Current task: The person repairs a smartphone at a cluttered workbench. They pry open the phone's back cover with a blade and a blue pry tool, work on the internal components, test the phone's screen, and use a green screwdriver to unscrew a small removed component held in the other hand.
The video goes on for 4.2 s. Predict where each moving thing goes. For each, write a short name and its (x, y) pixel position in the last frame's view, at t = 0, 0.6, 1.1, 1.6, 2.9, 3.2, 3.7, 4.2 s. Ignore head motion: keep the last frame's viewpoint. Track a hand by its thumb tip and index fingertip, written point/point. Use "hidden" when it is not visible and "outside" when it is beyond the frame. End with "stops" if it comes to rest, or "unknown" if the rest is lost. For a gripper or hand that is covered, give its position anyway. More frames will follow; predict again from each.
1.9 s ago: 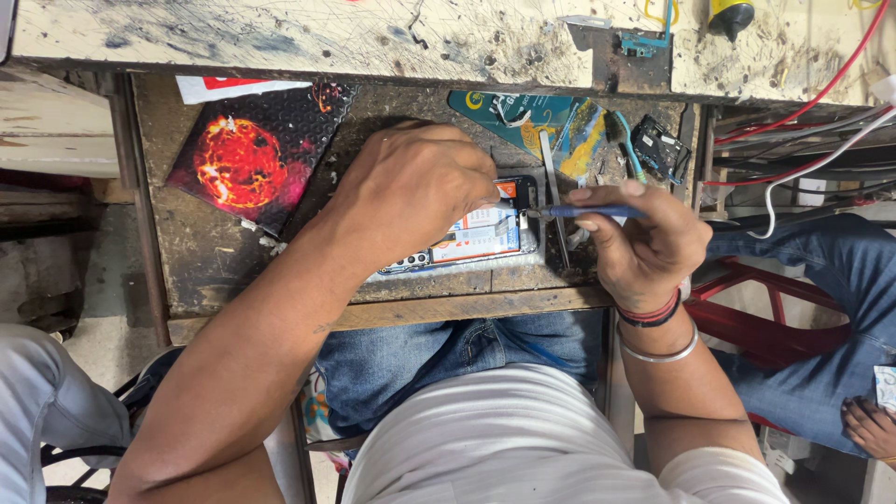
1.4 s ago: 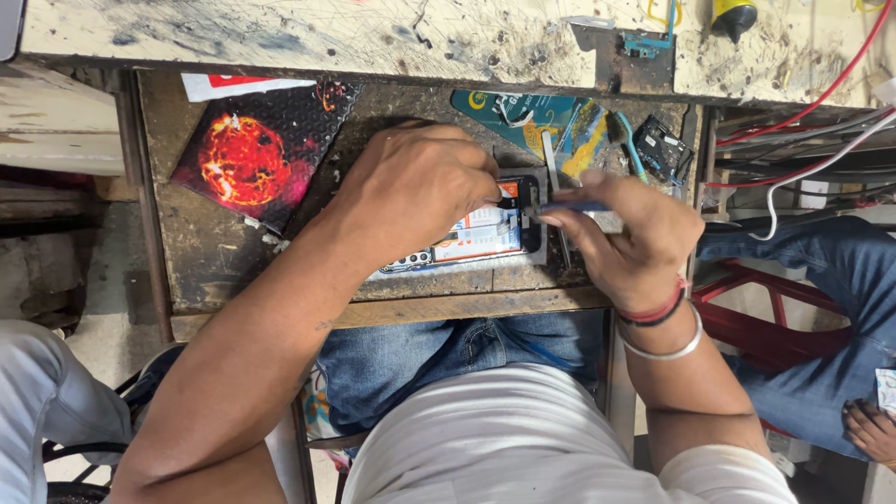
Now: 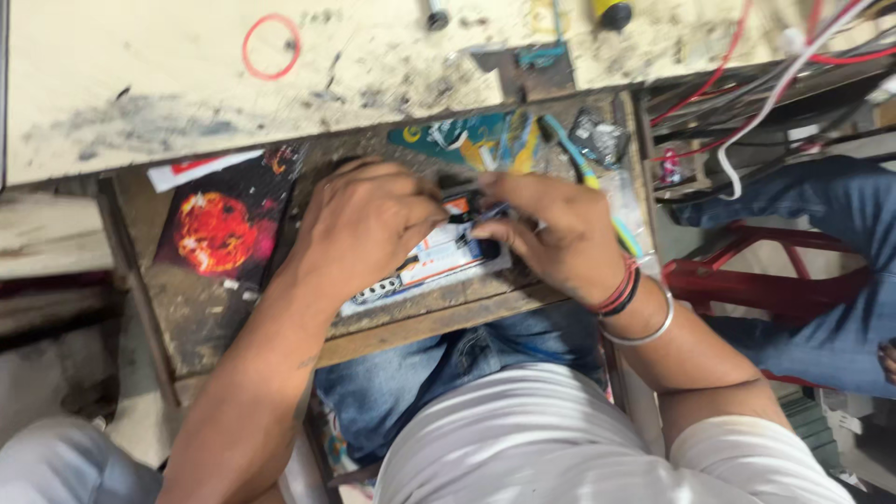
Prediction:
blue-handled blade tool: (501, 213) (498, 199) (496, 187) (534, 175) (542, 171) (569, 197) (553, 211) (534, 222)
left hand: (440, 227)/(439, 219) (423, 224)/(417, 214) (423, 217)/(420, 203) (449, 207)/(436, 197) (459, 214)/(447, 180) (450, 225)/(446, 184) stops
right hand: (484, 230)/(487, 189) (474, 240)/(444, 195) (482, 206)/(513, 138) (511, 185)/(570, 148) (516, 177)/(577, 141) (545, 205)/(598, 160) (532, 216)/(573, 173) (524, 227)/(540, 198)

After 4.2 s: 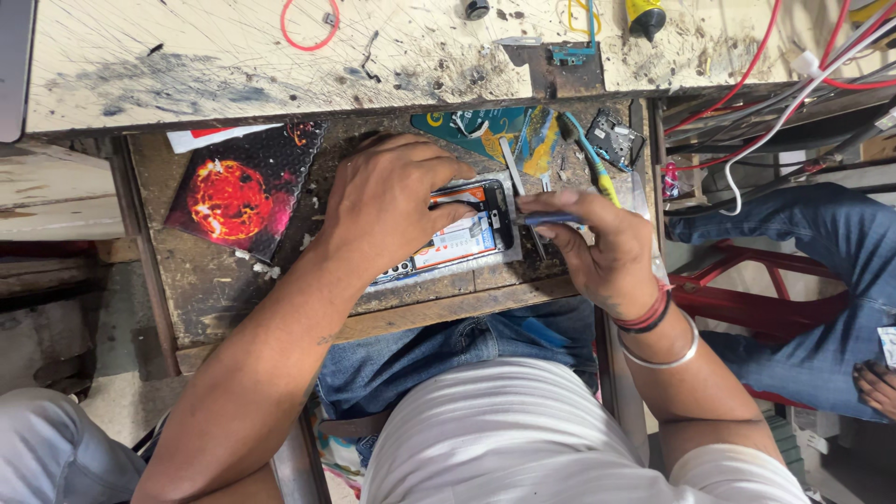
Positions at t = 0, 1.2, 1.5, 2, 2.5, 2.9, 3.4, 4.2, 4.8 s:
blue-handled blade tool: (552, 218) (535, 215) (536, 210) (544, 200) (569, 170) outside outside (528, 78) (532, 96)
left hand: (466, 214)/(465, 175) (465, 216)/(465, 176) (464, 216)/(464, 175) (462, 213)/(463, 176) (468, 191)/(461, 166) (342, 89)/(343, 76) (326, 76)/(345, 79) (449, 145)/(427, 102) (449, 145)/(424, 133)
right hand: (539, 223)/(561, 194) (523, 219)/(536, 181) (521, 220)/(529, 182) (520, 214)/(537, 173) (542, 180)/(591, 120) outside outside (525, 76)/(580, 29) (530, 95)/(580, 58)

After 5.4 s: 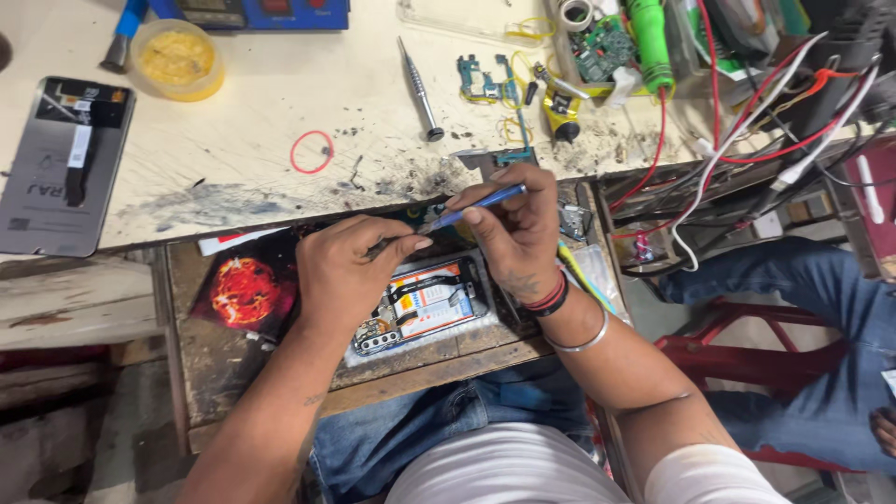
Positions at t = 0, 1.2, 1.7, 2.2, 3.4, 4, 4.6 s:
blue-handled blade tool: (473, 209) (472, 216) (555, 256) (543, 297) (516, 305) (519, 298) (507, 302)
left hand: (425, 238)/(409, 230) (440, 252)/(414, 224) (440, 280)/(429, 232) (440, 291)/(436, 242) stops
right hand: (471, 210)/(502, 179) (460, 220)/(489, 188) (538, 261)/(585, 226) (536, 304)/(563, 269) (516, 310)/(521, 283) (507, 309)/(516, 277) (501, 311)/(505, 276)

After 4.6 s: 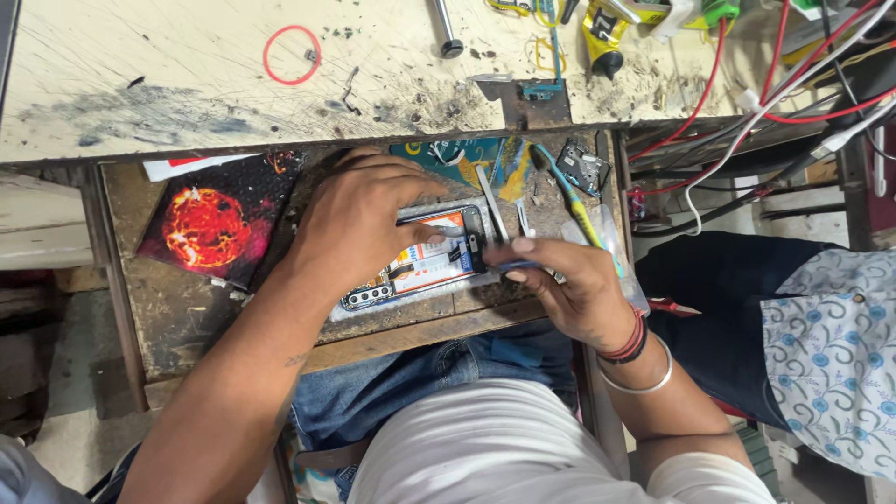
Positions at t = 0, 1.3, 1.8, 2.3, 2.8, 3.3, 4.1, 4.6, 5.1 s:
blue-handled blade tool: (518, 265) (662, 274) (672, 284) (669, 283) (887, 259) (720, 160) outside outside (528, 119)
clear plastic sleeve: (605, 245) (605, 245) (619, 272) (629, 277) (854, 208) hidden hidden hidden hidden
left hand: (436, 240)/(443, 191) (432, 248)/(432, 197) (433, 249)/(432, 198) (435, 250)/(432, 197) (434, 248)/(432, 197) (430, 241)/(430, 193) (423, 214)/(420, 181) (424, 207)/(420, 174) (427, 174)/(405, 121)
right hand: (508, 273)/(520, 236) (632, 281)/(657, 256) (638, 302)/(657, 264) (644, 298)/(656, 262) (853, 199)/(855, 198) outside outside outside (540, 113)/(542, 102)

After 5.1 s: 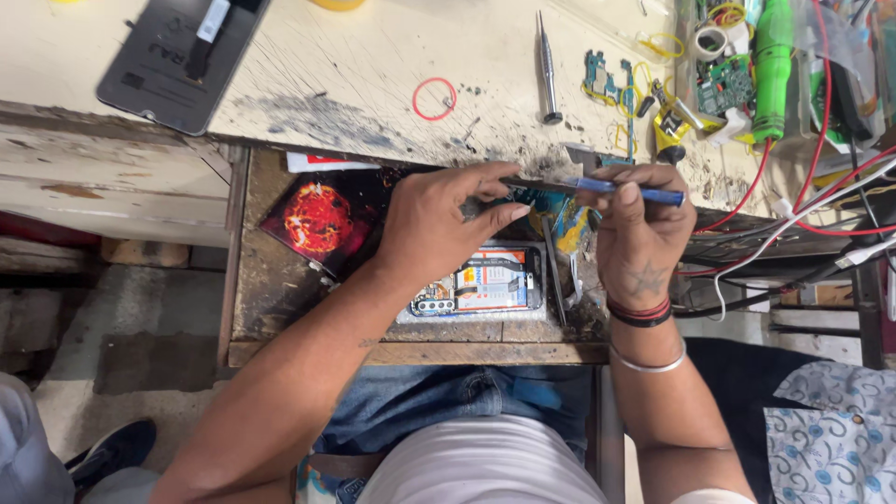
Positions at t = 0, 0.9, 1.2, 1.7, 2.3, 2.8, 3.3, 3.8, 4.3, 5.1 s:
blue-handled blade tool: (613, 189) (591, 215) (590, 221) (636, 235) (598, 308) (587, 311) (569, 314) stops
left hand: (523, 216)/(513, 171) (519, 214)/(513, 200) (518, 219)/(512, 206) (519, 245)/(515, 204) (505, 273)/(515, 229) (506, 273)/(515, 226) (507, 273)/(517, 227) (505, 271)/(516, 229) stops
right hand: (626, 186)/(625, 178) (600, 216)/(602, 206) (587, 222)/(596, 218) (627, 233)/(667, 215) (587, 314)/(631, 283) (573, 315)/(612, 288) (559, 321)/(585, 293) (563, 314)/(586, 293) (556, 316)/(571, 293) (553, 318)/(569, 294)

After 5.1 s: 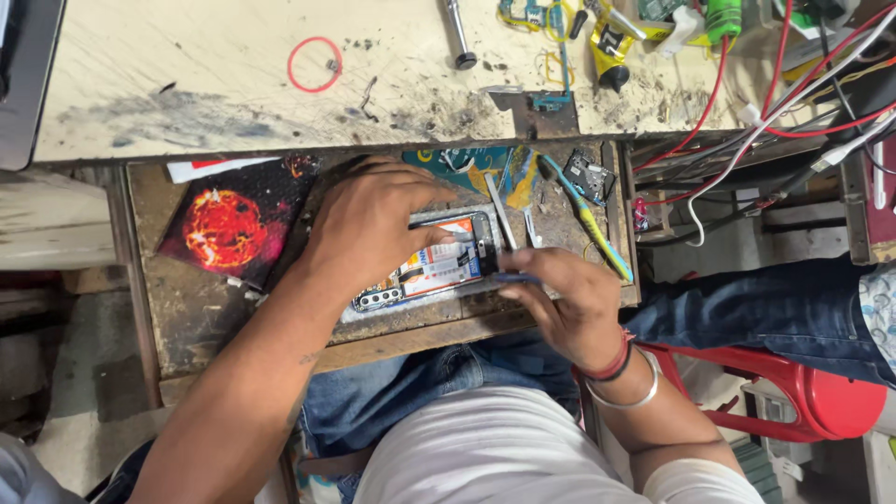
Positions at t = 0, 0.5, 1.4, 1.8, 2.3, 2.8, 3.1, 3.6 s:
blue-handled blade tool: (514, 279) (509, 280) (523, 218) (533, 216) (571, 224) (571, 241) (579, 255) (571, 269)
left hand: (444, 238)/(452, 194) (445, 243)/(448, 196) (466, 230)/(457, 212) (444, 213)/(460, 203) (406, 110)/(410, 99) (383, 30)/(402, 12) (366, 30)/outside (366, 273)/(373, 255)
right hand: (506, 283)/(514, 258) (508, 285)/(516, 263) (530, 211)/(560, 210) (545, 208)/(566, 208) (589, 243)/(593, 239) (585, 281)/(578, 267) (597, 292)/(592, 273) (636, 273)/(638, 259)

